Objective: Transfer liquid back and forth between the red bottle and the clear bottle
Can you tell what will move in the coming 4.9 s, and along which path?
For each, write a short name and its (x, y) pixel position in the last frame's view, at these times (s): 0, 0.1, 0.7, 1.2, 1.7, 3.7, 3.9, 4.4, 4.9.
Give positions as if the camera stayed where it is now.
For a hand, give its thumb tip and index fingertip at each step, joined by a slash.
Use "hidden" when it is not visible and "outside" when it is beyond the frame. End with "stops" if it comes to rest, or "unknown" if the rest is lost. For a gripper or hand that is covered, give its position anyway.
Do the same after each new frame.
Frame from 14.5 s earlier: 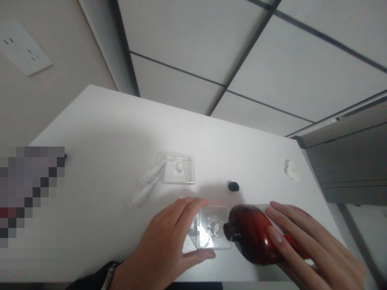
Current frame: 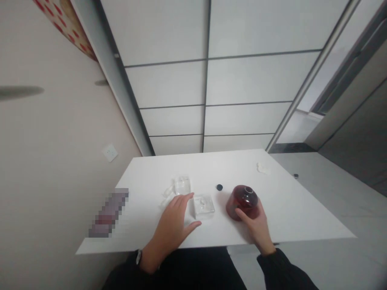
red bottle: (243, 203) (243, 204) (241, 201) (241, 203) (240, 203) (219, 213) (219, 213) (217, 209) (215, 206)
clear square bottle: (204, 206) (204, 206) (204, 189) (202, 183) stops
small black cap: (220, 188) (220, 188) (220, 188) (220, 188) (220, 188) (222, 187) (229, 181) (218, 197) (217, 198)
left hand: (196, 221)/(196, 197) (205, 221)/(204, 189) (211, 190)/(212, 170) (188, 181)/(186, 165) (191, 185)/(192, 175) unknown
right hand: (235, 207)/(243, 193) (235, 207)/(243, 192) (236, 208)/(243, 190) (235, 210)/(243, 190) (234, 209)/(240, 191) (219, 188)/(216, 183) (225, 183)/(226, 180) (218, 200)/(220, 199) (214, 204)/(217, 194)

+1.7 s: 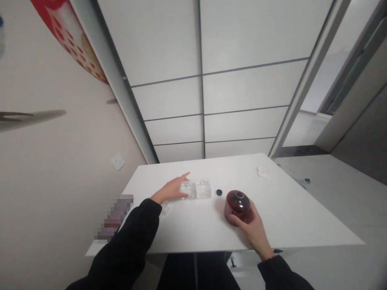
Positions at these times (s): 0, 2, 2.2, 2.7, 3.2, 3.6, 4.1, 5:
red bottle: (238, 207) (216, 217) (216, 217) (214, 212) (213, 210) (214, 212) (213, 213) (230, 176)
small black cap: (219, 193) (220, 191) (225, 185) (212, 200) (211, 201) (212, 202) (211, 201) (231, 165)
right hand: (230, 212)/(238, 195) (217, 192)/(215, 188) (222, 187)/(222, 184) (211, 202)/(214, 201) (208, 206)/(212, 197) (206, 207)/(213, 198) (208, 200)/(205, 200) (227, 165)/(229, 161)

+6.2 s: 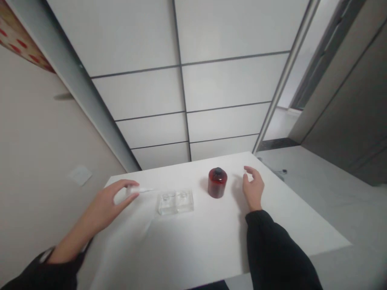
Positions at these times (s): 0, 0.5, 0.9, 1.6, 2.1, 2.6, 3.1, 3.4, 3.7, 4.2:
white pump head with tube: (131, 192) (141, 177) (142, 184) stops
crumpled white tissue: (249, 176) (250, 175) (255, 190) hidden hidden hidden (152, 189) (158, 188) (158, 194) (190, 200)
left hand: (139, 193)/(137, 188) (140, 179)/(141, 180) (145, 184)/(146, 182) (149, 184)/(150, 183) (147, 184)/(148, 183) (147, 183)/(148, 182) (146, 183)/(147, 182) (147, 184)/(147, 183) (146, 184)/(147, 183) (143, 183)/(143, 182)
right hand: (241, 171)/(245, 167) (247, 174)/(249, 171) (252, 188)/(256, 186) (163, 193)/(160, 203) (163, 199)/(162, 206) (163, 195)/(160, 200) (160, 193)/(155, 195) (165, 191)/(159, 193) (164, 196)/(160, 198) (197, 202)/(201, 201)

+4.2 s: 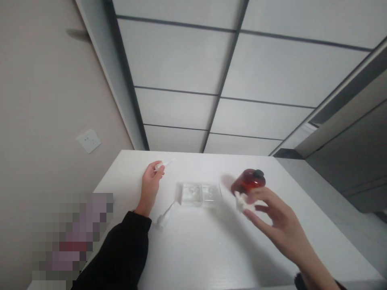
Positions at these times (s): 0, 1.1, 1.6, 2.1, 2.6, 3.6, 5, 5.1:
white pump head with tube: (160, 166) (160, 166) (163, 168) (181, 177) (189, 182) hidden hidden hidden
crumpled white tissue: (243, 203) (261, 216) (264, 193) stops
left hand: (161, 165)/(159, 163) (161, 165)/(160, 163) (166, 165)/(163, 164) (180, 179)/(184, 166) (190, 190)/(193, 172) (100, 221)/(105, 203) (199, 177)/(214, 179) (199, 176)/(214, 179)
right hand: (245, 206)/(246, 204) (270, 221)/(267, 218) (289, 202)/(286, 206) (223, 189)/(224, 184) (228, 182)/(231, 196) (225, 184)/(225, 190) (234, 178)/(214, 173) (234, 178)/(213, 174)

